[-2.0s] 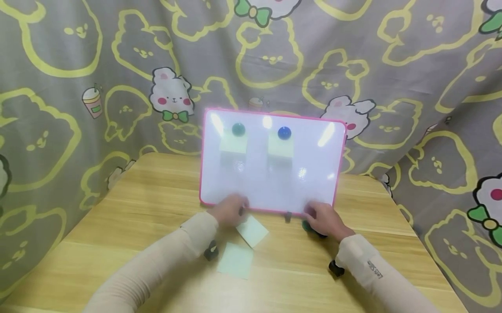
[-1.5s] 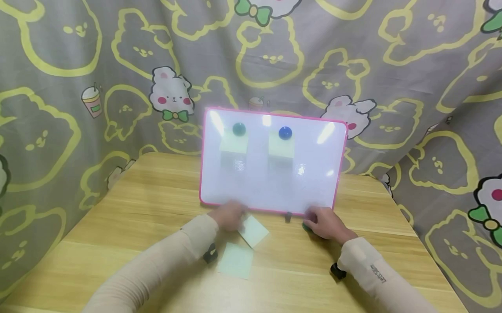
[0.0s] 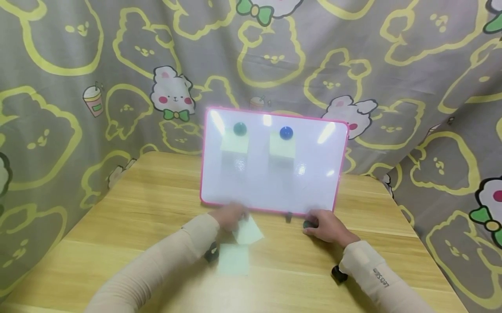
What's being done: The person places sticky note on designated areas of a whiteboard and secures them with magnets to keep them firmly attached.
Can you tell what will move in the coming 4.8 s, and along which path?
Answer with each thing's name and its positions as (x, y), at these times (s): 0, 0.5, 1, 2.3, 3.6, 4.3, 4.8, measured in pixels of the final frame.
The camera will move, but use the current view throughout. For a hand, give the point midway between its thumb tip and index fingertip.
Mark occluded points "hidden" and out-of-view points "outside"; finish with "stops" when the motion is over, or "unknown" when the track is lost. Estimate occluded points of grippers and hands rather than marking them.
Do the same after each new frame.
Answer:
pale green sticky note: (249, 230) (247, 226) (251, 216) (260, 198) (279, 186) (299, 178) (308, 172)
round green magnet: (309, 225) (309, 225) (315, 219) (318, 212) (325, 197) (330, 180) (334, 173)
left hand: (239, 225) (239, 219) (243, 211) (256, 195) (279, 181) (295, 174) (303, 169)
right hand: (307, 230) (307, 229) (310, 223) (316, 218) (323, 199) (331, 180) (334, 170)

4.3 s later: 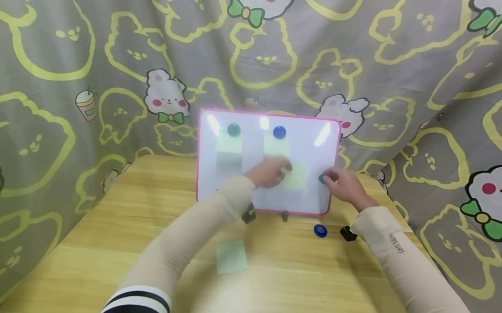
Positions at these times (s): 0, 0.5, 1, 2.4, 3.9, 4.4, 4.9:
pale green sticky note: (293, 177) (302, 170) (309, 159) (309, 148) stops
round green magnet: (324, 178) (327, 171) (331, 160) (327, 140) (317, 136) stops
left hand: (289, 173) (297, 168) (305, 153) (306, 145) stops
right hand: (325, 178) (328, 168) (333, 158) (334, 137) (321, 132) stops

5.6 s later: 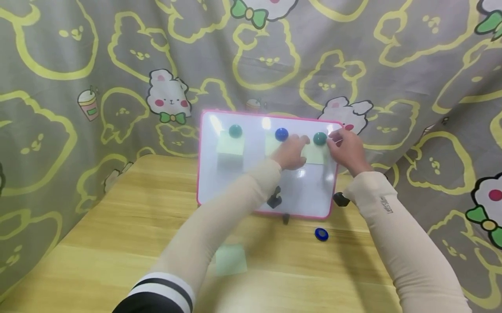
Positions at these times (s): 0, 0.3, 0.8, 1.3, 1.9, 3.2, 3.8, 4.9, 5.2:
pale green sticky note: (231, 260) (231, 260) (231, 260) (231, 260) (231, 260) (229, 250) (227, 242) (224, 224) (223, 219)
round blue magnet: (322, 234) (322, 234) (322, 234) (322, 234) (322, 234) (321, 232) (320, 231) (321, 227) (320, 222)
left hand: (309, 150) (297, 154) (270, 174) (241, 197) (228, 217) (223, 245) (226, 235) (219, 222) (217, 216)
right hand: (332, 138) (335, 144) (334, 163) (332, 189) (330, 212) (319, 235) (319, 234) (318, 229) (318, 226)

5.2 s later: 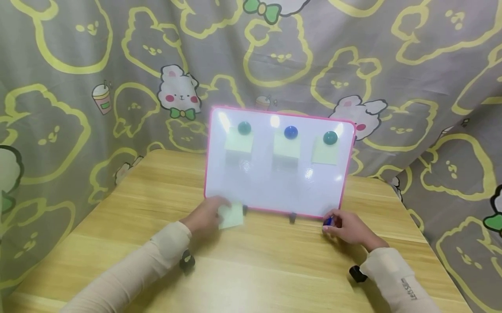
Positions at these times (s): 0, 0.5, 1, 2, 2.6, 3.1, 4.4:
pale green sticky note: (231, 217) (231, 208) (230, 197) (234, 180) (239, 178) (240, 177) hidden
round blue magnet: (329, 223) (329, 216) (324, 204) (306, 187) (287, 180) (260, 176) hidden
left hand: (224, 213) (223, 208) (223, 196) (228, 178) stops
right hand: (326, 227) (327, 220) (326, 205) (308, 188) (289, 182) (262, 179) unknown

